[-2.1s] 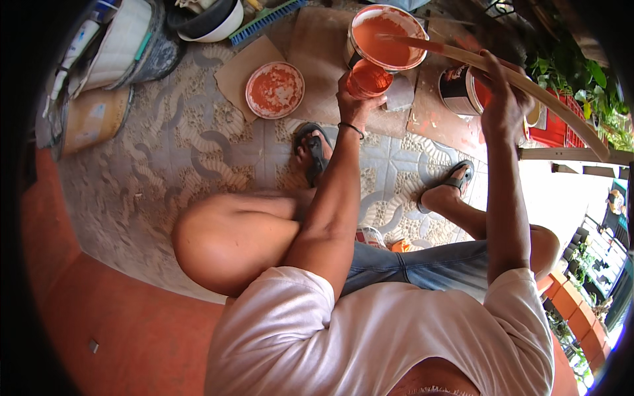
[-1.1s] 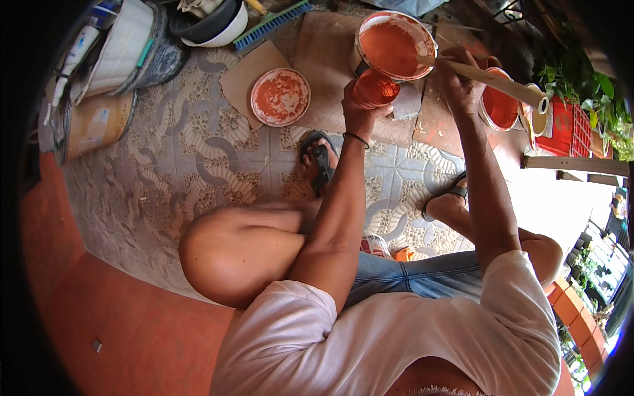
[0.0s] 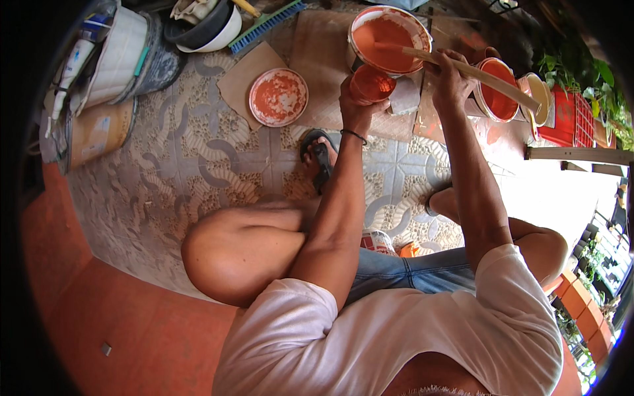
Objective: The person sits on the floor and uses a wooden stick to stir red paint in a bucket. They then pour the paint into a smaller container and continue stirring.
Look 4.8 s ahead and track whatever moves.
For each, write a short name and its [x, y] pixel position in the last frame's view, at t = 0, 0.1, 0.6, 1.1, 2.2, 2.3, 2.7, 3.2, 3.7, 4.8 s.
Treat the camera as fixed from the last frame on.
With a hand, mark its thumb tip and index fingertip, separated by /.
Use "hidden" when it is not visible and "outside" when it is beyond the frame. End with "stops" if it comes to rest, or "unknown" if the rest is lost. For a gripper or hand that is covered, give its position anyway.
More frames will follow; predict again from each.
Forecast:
long wooden stirring stick: [453, 63] [460, 62] [454, 69] [456, 79] [500, 102] [499, 104] [476, 113] [504, 102] [496, 103] [451, 145]
right hand: [438, 52]/[441, 48] [447, 51]/[451, 49] [442, 55]/[446, 57] [476, 85]/[473, 87] [498, 98]/[499, 92] [480, 93]/[481, 86] [448, 112]/[444, 101] [490, 102]/[486, 88] [467, 91]/[465, 82] [419, 139]/[422, 132]

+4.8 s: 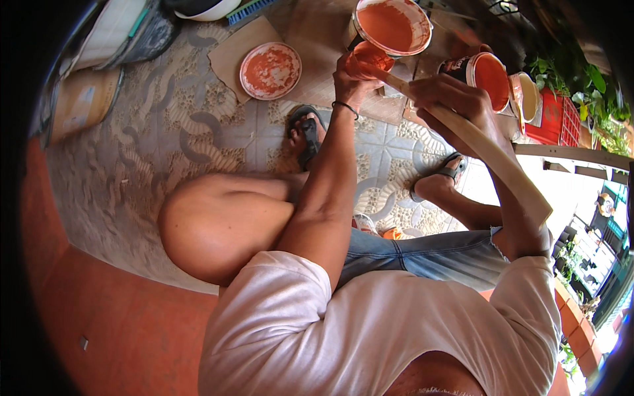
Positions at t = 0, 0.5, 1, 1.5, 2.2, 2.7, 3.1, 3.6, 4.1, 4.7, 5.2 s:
long wooden stirring stick: [451, 119] [481, 119] [482, 140] [505, 135] [490, 100] [494, 85] [500, 101] [488, 110] [488, 108] [490, 119] [487, 126]
right hand: [419, 112]/[424, 104] [455, 119]/[462, 115] [461, 148]/[470, 140] [485, 148]/[494, 141] [463, 96]/[468, 89] [467, 75]/[475, 71] [511, 99]/[516, 95] [504, 110]/[506, 114] [517, 126]/[520, 132] [515, 139]/[523, 141] [501, 136]/[510, 138]

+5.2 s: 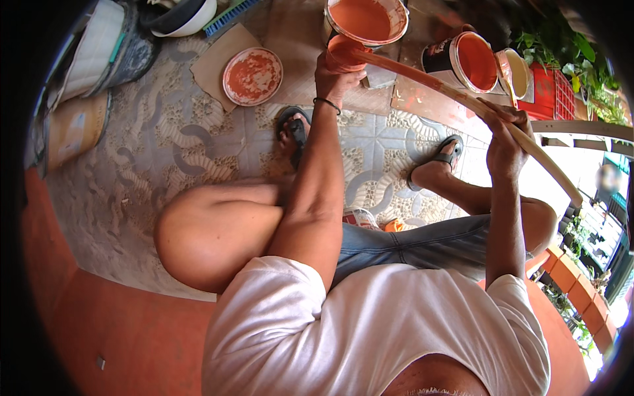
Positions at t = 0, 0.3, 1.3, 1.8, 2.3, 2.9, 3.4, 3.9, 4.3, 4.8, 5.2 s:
long wooden stirring stick: [475, 106] [480, 103] [434, 18] [438, 14] [448, 25] [451, 23] [457, 16] [440, 21] [457, 4] [442, 15] [433, 49]
right hand: [491, 115]/[502, 116] [504, 117]/[515, 118] [405, 16]/[408, 11] [410, 11]/[414, 13] [422, 14]/[430, 18] [434, 12]/[440, 12] [439, 8]/[440, 9] [426, 8]/[431, 14] outside [424, 9]/[435, 8] [442, 41]/[448, 47]

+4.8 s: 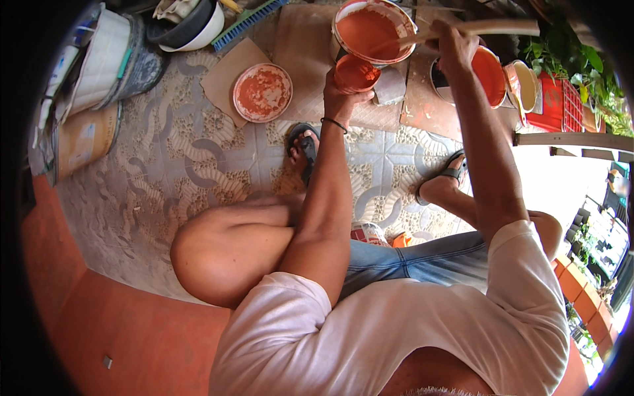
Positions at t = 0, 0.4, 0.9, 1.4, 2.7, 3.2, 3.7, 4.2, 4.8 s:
long wooden stirring stick: [451, 30] [442, 65] [447, 76] [470, 80] [477, 60] [431, 61] [432, 62] [437, 55] [437, 53]
right hand: [432, 24]/[443, 22] [450, 57]/[457, 62] [474, 96]/[469, 94] [515, 101]/[510, 98] [444, 56]/[466, 53] [380, 73]/[394, 67] [386, 71]/[395, 63] [386, 67]/[397, 62] [385, 65]/[396, 58]

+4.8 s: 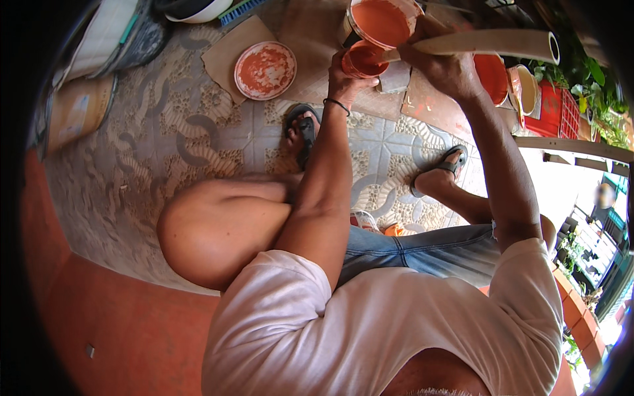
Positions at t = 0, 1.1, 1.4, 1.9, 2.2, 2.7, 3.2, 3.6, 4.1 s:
long wooden stirring stick: [451, 44] [491, 82] [461, 48] [452, 43] [459, 44] [473, 87] [490, 55] [464, 48] [481, 38]
right hand: [398, 49]/[410, 44] [468, 79]/[474, 76] [415, 53]/[420, 46] [400, 47]/[402, 42] [401, 50]/[409, 51] [436, 79]/[440, 75] [466, 42]/[467, 42] [416, 51]/[421, 51] [456, 36]/[458, 43]

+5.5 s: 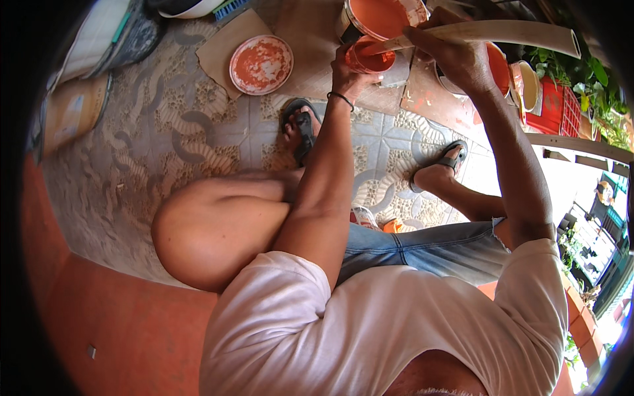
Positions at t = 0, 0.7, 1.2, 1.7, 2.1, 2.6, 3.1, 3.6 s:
long wooden stirring stick: [456, 33] [478, 26] [453, 25] [488, 32] [452, 19] [460, 19] [489, 54] [493, 52]
right hand: [408, 32]/[419, 34] [450, 28]/[458, 24] [424, 51]/[422, 38] [476, 35]/[476, 24] [420, 39]/[423, 28] [419, 35]/[420, 25] [476, 47]/[477, 36] [469, 51]/[471, 40]

